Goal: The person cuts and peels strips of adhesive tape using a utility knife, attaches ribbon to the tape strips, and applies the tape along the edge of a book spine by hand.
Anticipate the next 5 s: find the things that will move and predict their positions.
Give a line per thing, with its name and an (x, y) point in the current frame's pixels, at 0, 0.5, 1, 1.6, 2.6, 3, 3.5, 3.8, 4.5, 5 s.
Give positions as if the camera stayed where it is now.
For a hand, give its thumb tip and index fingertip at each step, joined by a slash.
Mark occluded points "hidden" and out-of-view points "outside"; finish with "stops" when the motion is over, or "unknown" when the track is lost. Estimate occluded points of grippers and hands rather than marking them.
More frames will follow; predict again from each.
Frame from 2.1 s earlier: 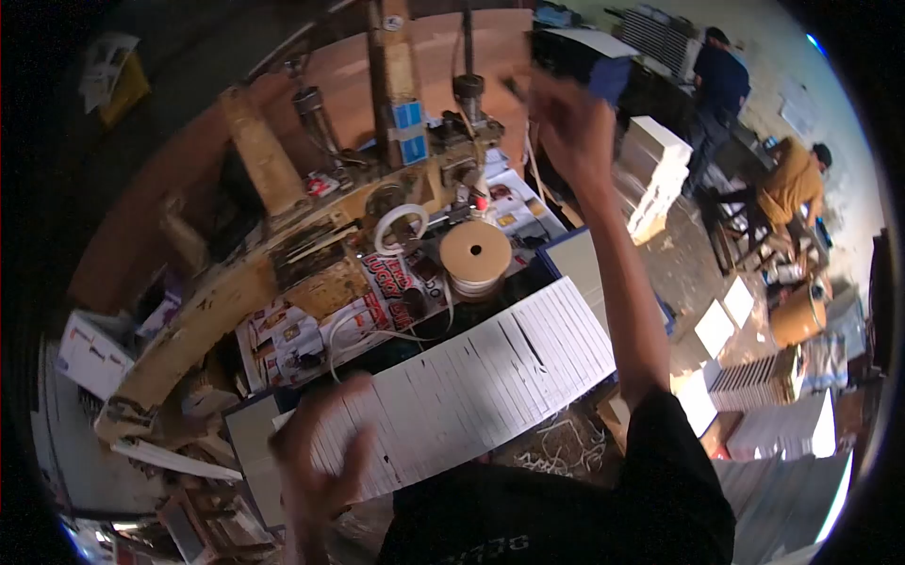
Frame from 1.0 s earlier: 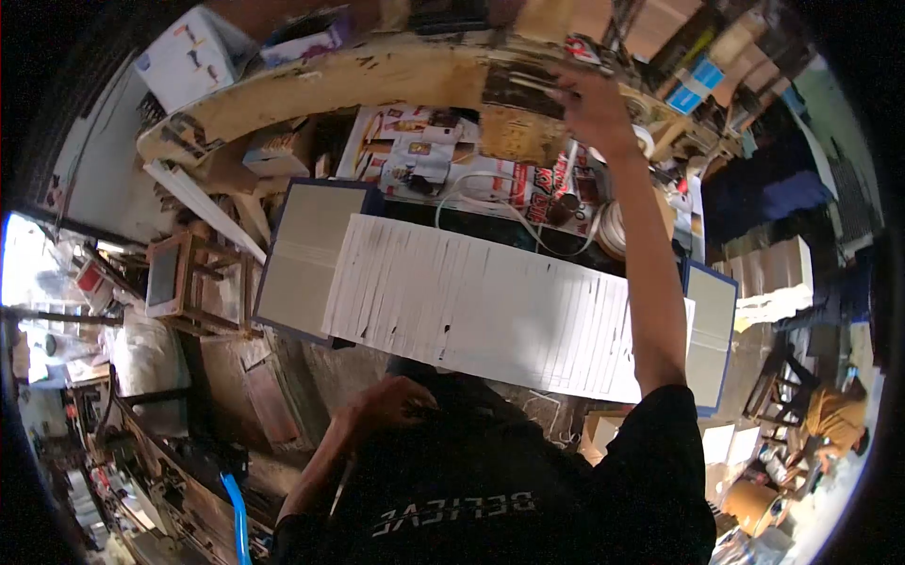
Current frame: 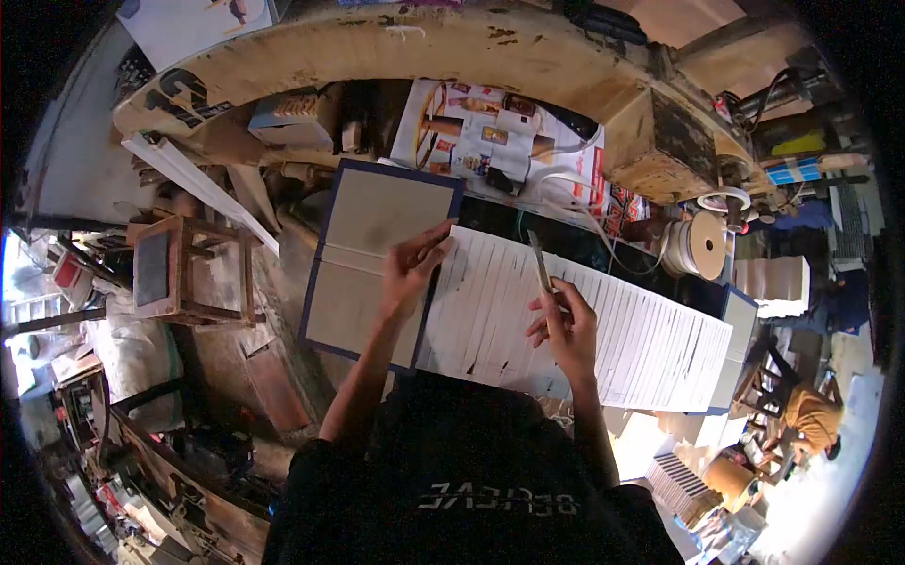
utility knife: (542, 268) (544, 269) (499, 205) (434, 210) (582, 468) (598, 500) (676, 382) (478, 346) (400, 370) (419, 356)
white tape backing strip: hidden hidden (470, 232) hidden (573, 473) (585, 487) hidden hidden hidden hidden
left hand: (444, 244)/(450, 226) (453, 239)/(452, 223) (452, 239)/(446, 227) (445, 246)/(442, 208) (723, 339)/(732, 327) (726, 344)/(735, 336) (491, 313)/(479, 266) (413, 363)/(413, 354) (381, 377)/(392, 373) (364, 384)/(374, 378)
right hand: (546, 297)/(543, 281) (545, 294)/(544, 278) (454, 237)/(483, 215) (454, 235)/(466, 230) (515, 522)/(517, 524) (599, 495)/(598, 499) (663, 401)/(665, 388) (479, 376)/(483, 357) (428, 378)/(420, 364) (420, 380)/(424, 358)

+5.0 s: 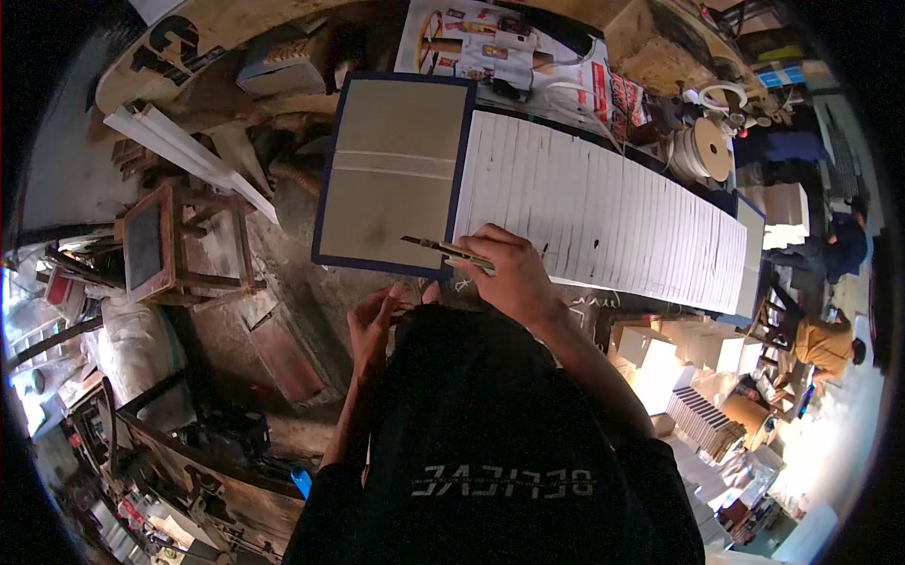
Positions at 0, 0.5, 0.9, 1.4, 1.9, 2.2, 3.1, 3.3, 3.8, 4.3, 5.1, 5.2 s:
utility knife: (450, 250) (456, 237) (449, 253) (522, 236) (446, 217) (440, 217) (430, 264) (429, 273) (441, 255) (436, 246) (449, 247) (445, 250)
left hand: (391, 292)/(400, 288) (395, 283)/(401, 283) (440, 265)/(441, 259) (450, 257)/(446, 252) (444, 269)/(448, 261) (442, 268)/(447, 258) (401, 293)/(410, 284) (385, 298)/(391, 293) (376, 335)/(385, 341) (360, 327)/(372, 332) (370, 333)/(378, 334) (381, 335)/(384, 337)
right hand: (457, 271)/(460, 245) (479, 264)/(483, 243) (467, 266)/(467, 244) (529, 243)/(520, 229) (472, 246)/(468, 230) (470, 241)/(467, 225) (466, 277)/(463, 254) (454, 290)/(456, 259) (463, 278)/(462, 250) (462, 266)/(463, 245) stops

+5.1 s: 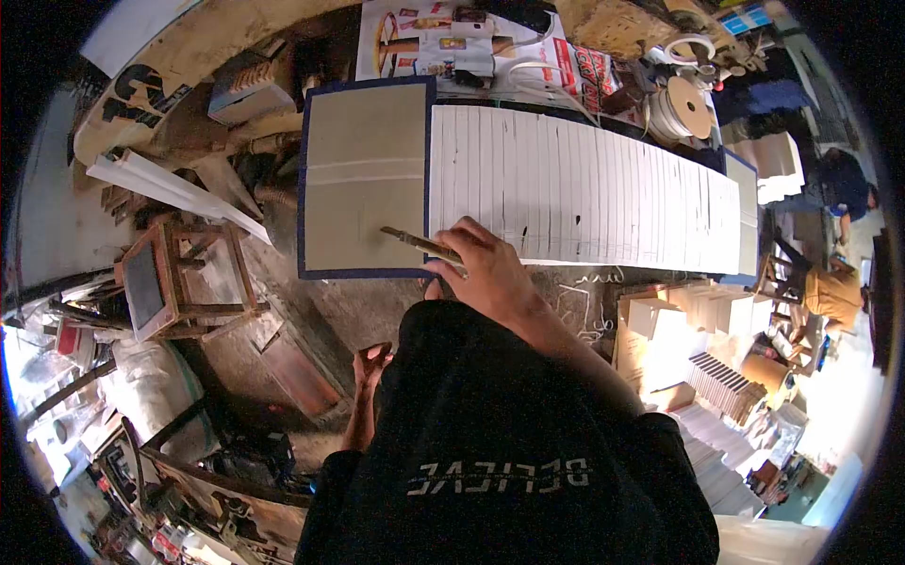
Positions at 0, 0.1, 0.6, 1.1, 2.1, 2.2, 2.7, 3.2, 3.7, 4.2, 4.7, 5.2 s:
utility knife: (424, 246) (422, 249) (411, 264) (438, 245) (451, 204) (442, 201) (421, 198) (416, 209) (436, 235) (570, 392) (612, 446) (606, 417)
white tape backing strip: hidden hidden hidden hidden (517, 265) (517, 265) (517, 265) (517, 265) (524, 263) (585, 285) (659, 348) hidden
left hand: (372, 340)/(380, 340) (383, 341)/(386, 342) (382, 336)/(385, 335) (373, 341)/(382, 338) (430, 247)/(428, 243) (430, 247)/(430, 241) (423, 251)/(426, 242) (426, 250)/(433, 246) (415, 254)/(428, 250) (347, 239)/(362, 235) (699, 180)/(710, 173) (739, 268)/(743, 272)
right hand: (436, 260)/(440, 238) (440, 262)/(440, 245) (446, 264)/(437, 251) (446, 258)/(441, 237) (464, 239)/(469, 220) (463, 239)/(466, 217) (454, 242)/(456, 219) (450, 237)/(453, 215) (458, 275)/(446, 241) (611, 330)/(613, 317) (603, 443)/(599, 449) (600, 414)/(597, 417)

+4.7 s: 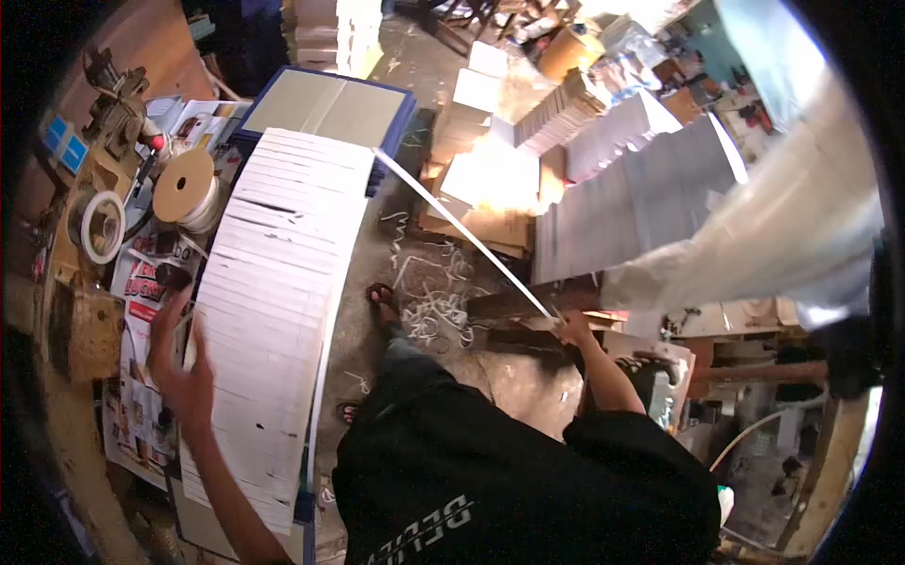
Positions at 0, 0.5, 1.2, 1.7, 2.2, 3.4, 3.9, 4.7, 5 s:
utility knife: (559, 316) (524, 314) (466, 207) (478, 226) (350, 112) hidden hidden hidden hidden
left hand: (196, 318)/(188, 295) (363, 151)/(375, 139) (358, 165)/(388, 131) (370, 167)/(380, 141) (355, 293)/(343, 281) outside outside outside outside
right hand: (551, 328)/(557, 331) (517, 322)/(520, 325) (470, 216)/(473, 217) (480, 227)/(483, 228) (377, 124)/(358, 111) outside outside outside outside

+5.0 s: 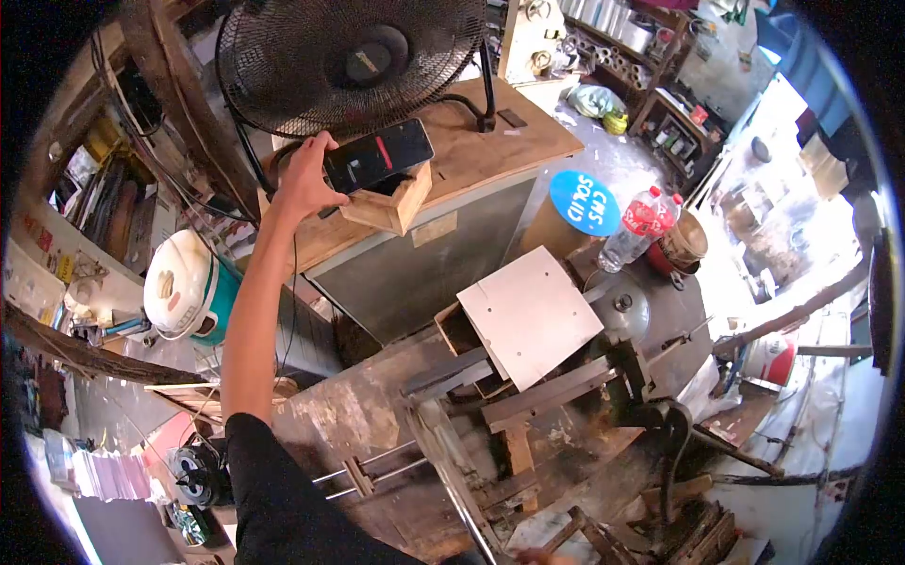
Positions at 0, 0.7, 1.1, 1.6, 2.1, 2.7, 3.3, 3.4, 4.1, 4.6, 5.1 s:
left hand: (345, 199)/(332, 147) (346, 197)/(335, 145) (347, 200)/(337, 146) (342, 199)/(337, 138) (348, 200)/(338, 147) (467, 173)/(486, 89) unknown
right hand: outside/(516, 556) (381, 209)/(393, 183) (494, 286)/(509, 257) (549, 558)/(556, 552) (559, 546)/(559, 545) outside outside outside outside outside outside

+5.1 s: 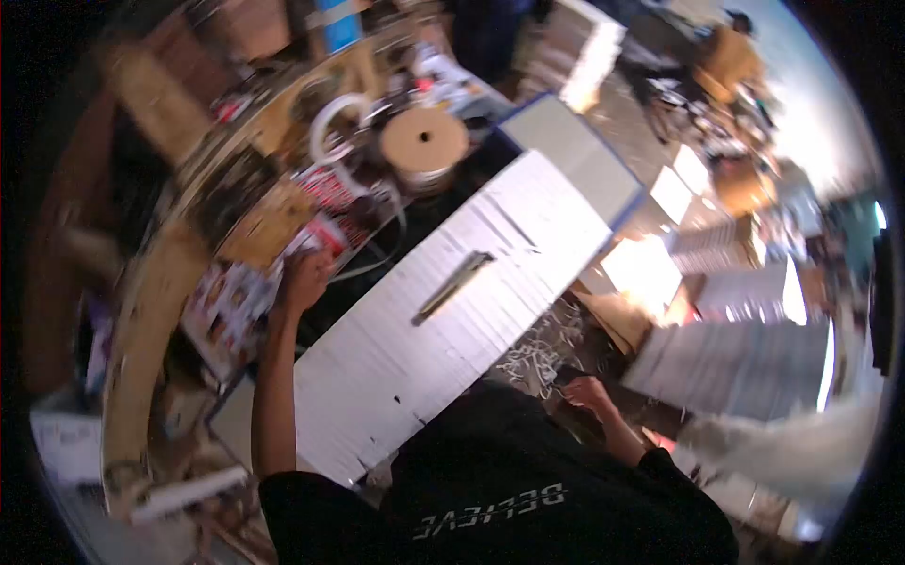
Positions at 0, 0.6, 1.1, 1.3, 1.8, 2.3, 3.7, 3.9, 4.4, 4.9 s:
white ribbon: (361, 268) (348, 269) (284, 264) (284, 264) (356, 271) (344, 299) (383, 425) (305, 455) (312, 439) (305, 435)
left hand: (332, 271)/(328, 265) (313, 290)/(316, 278) (206, 379)/(208, 380) (234, 399)/(199, 382) (285, 455)/(250, 444) (239, 430)/(234, 419) outside outside unknown
right hand: (570, 384)/(564, 386) (590, 315)/(592, 321) (538, 264)/(532, 261) (307, 355)/(304, 350) (284, 316)/(288, 304) (253, 351)/(228, 345) (446, 302)/(439, 313) (396, 208)/(389, 206) (332, 354)/(309, 337) (371, 266)/(349, 242)

